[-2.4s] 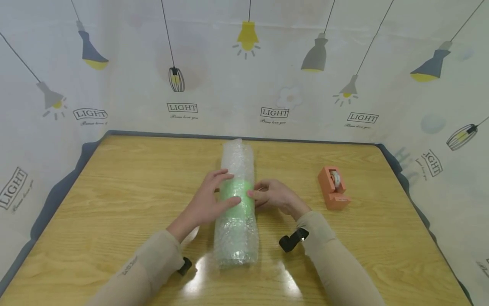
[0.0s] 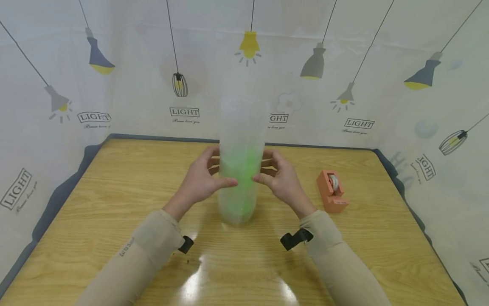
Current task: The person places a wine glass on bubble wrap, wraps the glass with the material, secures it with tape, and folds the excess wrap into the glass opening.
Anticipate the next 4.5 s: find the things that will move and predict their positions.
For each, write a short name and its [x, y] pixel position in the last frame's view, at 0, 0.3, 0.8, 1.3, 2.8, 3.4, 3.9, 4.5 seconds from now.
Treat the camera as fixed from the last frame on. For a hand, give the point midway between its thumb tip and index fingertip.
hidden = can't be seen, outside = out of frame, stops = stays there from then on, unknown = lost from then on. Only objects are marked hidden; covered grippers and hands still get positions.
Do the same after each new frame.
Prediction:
right hand: [255, 165] [256, 163] [256, 166] [254, 171] [244, 167] [242, 167] [244, 166] [241, 172]

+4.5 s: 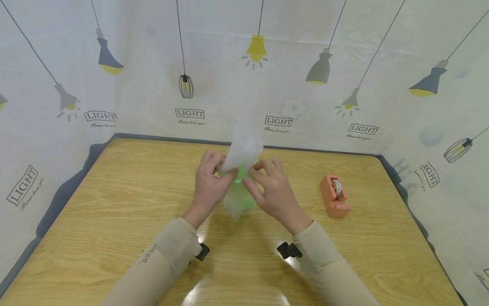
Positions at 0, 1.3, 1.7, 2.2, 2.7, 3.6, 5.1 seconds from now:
left hand: [236, 166] [233, 163] [235, 158] [238, 163] [238, 162] [240, 160] [239, 179]
right hand: [246, 174] [253, 157] [247, 166] [246, 169] [249, 166] [249, 162] [249, 176]

